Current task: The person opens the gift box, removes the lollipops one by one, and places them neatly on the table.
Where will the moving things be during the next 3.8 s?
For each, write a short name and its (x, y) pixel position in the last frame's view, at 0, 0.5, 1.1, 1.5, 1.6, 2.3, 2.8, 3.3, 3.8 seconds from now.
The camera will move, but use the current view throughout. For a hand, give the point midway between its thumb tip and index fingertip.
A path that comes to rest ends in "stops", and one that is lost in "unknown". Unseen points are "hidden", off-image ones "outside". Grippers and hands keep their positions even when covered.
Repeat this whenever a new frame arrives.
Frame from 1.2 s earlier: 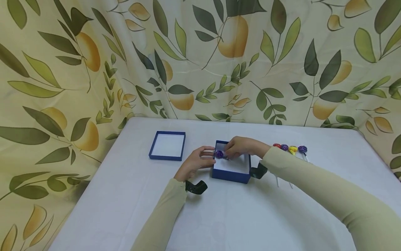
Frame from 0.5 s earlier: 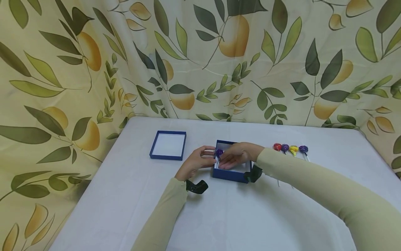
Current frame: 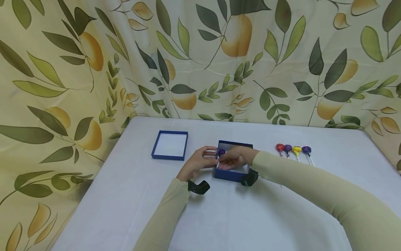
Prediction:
purple lollipop: (221, 153) (222, 153) (225, 142) (227, 136) (228, 135) (247, 146) (273, 147) (309, 151) (316, 160)
right hand: (226, 161) (230, 159) (233, 150) (234, 146) (235, 146) (253, 156) (279, 159) (313, 163) (320, 171)

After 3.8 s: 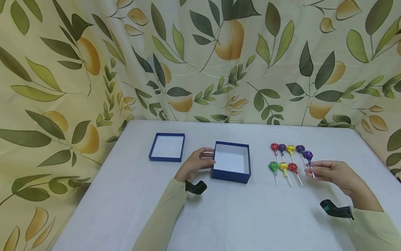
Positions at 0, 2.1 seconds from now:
purple lollipop: (308, 158) (307, 170)
right hand: (313, 168) (324, 179)

